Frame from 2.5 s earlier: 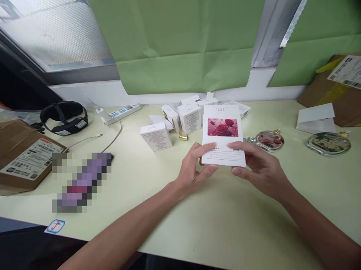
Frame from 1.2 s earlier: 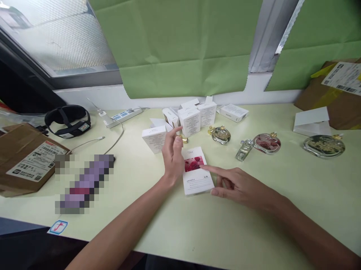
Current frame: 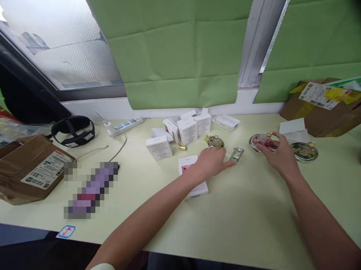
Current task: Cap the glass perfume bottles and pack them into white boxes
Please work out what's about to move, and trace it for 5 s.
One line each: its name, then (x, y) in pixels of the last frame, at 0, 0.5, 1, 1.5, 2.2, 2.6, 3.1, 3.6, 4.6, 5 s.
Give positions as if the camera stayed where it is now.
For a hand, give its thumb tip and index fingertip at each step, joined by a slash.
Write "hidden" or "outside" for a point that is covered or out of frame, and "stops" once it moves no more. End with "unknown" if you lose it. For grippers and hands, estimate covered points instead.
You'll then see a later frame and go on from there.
round pink floral perfume bottle: (262, 143) (276, 132) (254, 140) (233, 152) (219, 163) stops
left hand: (236, 163)/(224, 158) (242, 154)/(233, 156) (197, 143)/(194, 148) (187, 149)/(187, 149) (173, 146)/(177, 148) (185, 152)/(183, 146) (185, 148)/(186, 148) (216, 149)/(216, 146) (218, 154)/(223, 153) (220, 157)/(222, 155)
right hand: (255, 144)/(269, 133) (269, 135)/(295, 121) (247, 147)/(271, 125) (230, 158)/(241, 136) (219, 167)/(219, 147) (219, 167)/(218, 148) (218, 168)/(217, 149) (218, 168)/(217, 150) (219, 166)/(214, 152) (219, 165)/(213, 155)

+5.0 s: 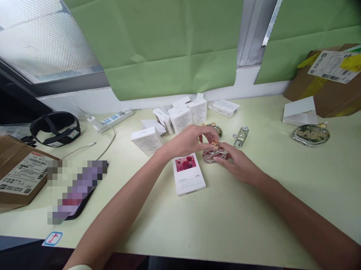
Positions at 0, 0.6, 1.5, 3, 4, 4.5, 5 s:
left hand: (217, 148)/(219, 145) (219, 151)/(219, 146) (222, 150)/(218, 146) (212, 141)/(212, 140) (200, 141)/(208, 138) (195, 143)/(195, 141) (201, 141)/(204, 137)
right hand: (216, 157)/(210, 146) (216, 156)/(209, 152) (214, 159)/(208, 146) (217, 156)/(209, 142) (218, 153)/(210, 143) (218, 157)/(207, 147) (213, 159)/(214, 136)

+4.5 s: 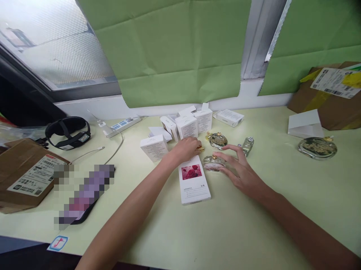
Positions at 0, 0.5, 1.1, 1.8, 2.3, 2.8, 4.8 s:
white perfume box with rose picture: (194, 179) (194, 179) (194, 179) (194, 179) (194, 179) (198, 189) (205, 158)
round pink floral perfume bottle: (214, 164) (214, 163) (215, 165) (214, 165) (214, 165) (228, 157) (276, 101)
gold bottle cap: (200, 149) (206, 146) (214, 153) (214, 155) (215, 156) (235, 145) (298, 81)
left hand: (201, 151)/(201, 149) (209, 150)/(211, 146) (216, 152)/(214, 152) (223, 153)/(217, 155) (205, 158)/(194, 155) (213, 165)/(202, 157) (203, 149)/(204, 145)
right hand: (224, 166)/(213, 156) (220, 168)/(220, 145) (220, 167)/(217, 147) (221, 166)/(214, 150) (220, 168)/(215, 148) (230, 157)/(238, 133) (274, 108)/(280, 93)

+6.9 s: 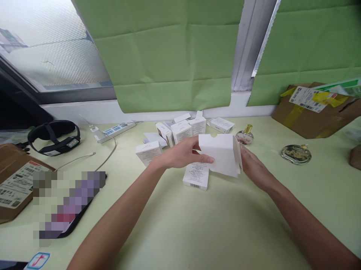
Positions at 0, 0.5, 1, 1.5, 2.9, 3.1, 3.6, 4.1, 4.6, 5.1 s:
white perfume box with rose picture: (197, 174) (197, 174) (197, 174) (198, 171) (203, 160) (203, 162) (203, 162) (205, 162) stops
plain white cardboard box insert: (220, 154) (229, 165) (227, 156) (234, 144) (200, 137) (196, 144) (205, 140) (203, 143) (199, 146) hidden
left hand: (215, 161)/(217, 149) (219, 153)/(219, 149) (219, 144)/(219, 150) (204, 159)/(201, 154) (199, 155)/(203, 147) (198, 157)/(204, 148) (196, 156)/(202, 150) (198, 157)/(206, 148) (199, 157)/(206, 150) (200, 157)/(203, 146)
right hand: (239, 147)/(225, 145) (232, 157)/(215, 154) (231, 154)/(221, 145) (246, 144)/(237, 134) (217, 133)/(207, 111) (211, 140)/(204, 117) (219, 142)/(211, 123) (218, 143)/(211, 127) (216, 145)/(207, 131) (207, 146)/(199, 129)

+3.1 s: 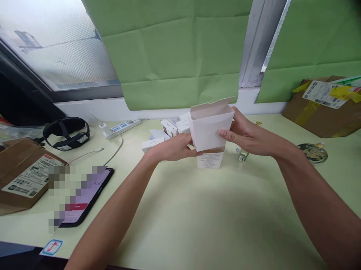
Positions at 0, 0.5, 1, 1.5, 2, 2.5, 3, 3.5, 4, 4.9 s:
plain white cardboard box insert: (212, 126) (218, 127) (217, 128) (211, 131) (205, 133) (204, 134) (208, 135) (207, 134) (207, 134) (213, 135)
left hand: (205, 153)/(210, 145) (202, 152)/(208, 146) (204, 152)/(212, 144) (205, 153)/(213, 146) (207, 153)/(210, 143) (206, 151)/(209, 143) (205, 148)/(211, 141) (203, 147)/(211, 136) (203, 147)/(209, 137) (206, 145)/(207, 143)
right hand: (219, 134)/(211, 111) (227, 138)/(218, 118) (226, 138)/(218, 122) (223, 140)/(215, 126) (215, 141)/(206, 124) (216, 144)/(214, 143) (219, 145)/(217, 143) (220, 145)/(216, 138) (217, 146)/(212, 137) (216, 132)/(219, 138)

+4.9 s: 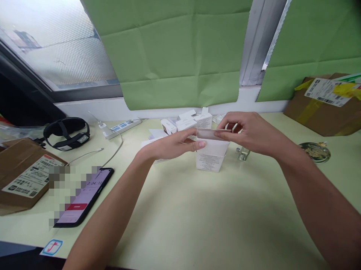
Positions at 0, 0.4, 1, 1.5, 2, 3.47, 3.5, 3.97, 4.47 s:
white perfume box with rose picture: (211, 155) (210, 158) (210, 159) (210, 159) (210, 159) (209, 154) (209, 155) (200, 154) (193, 184)
left hand: (205, 145)/(207, 143) (206, 145)/(210, 139) (206, 151)/(211, 141) (207, 152)/(214, 143) (207, 152)/(217, 144) (197, 147)/(208, 149) (196, 147)/(208, 151) (188, 147)/(201, 142) (187, 163)/(194, 165)
right hand: (216, 132)/(219, 138) (213, 140)/(215, 144) (211, 148)/(207, 149) (212, 147)/(213, 149) (213, 148)/(216, 152) (209, 142)/(205, 131) (209, 142)/(205, 130) (253, 108)/(252, 106) (283, 96)/(283, 92)

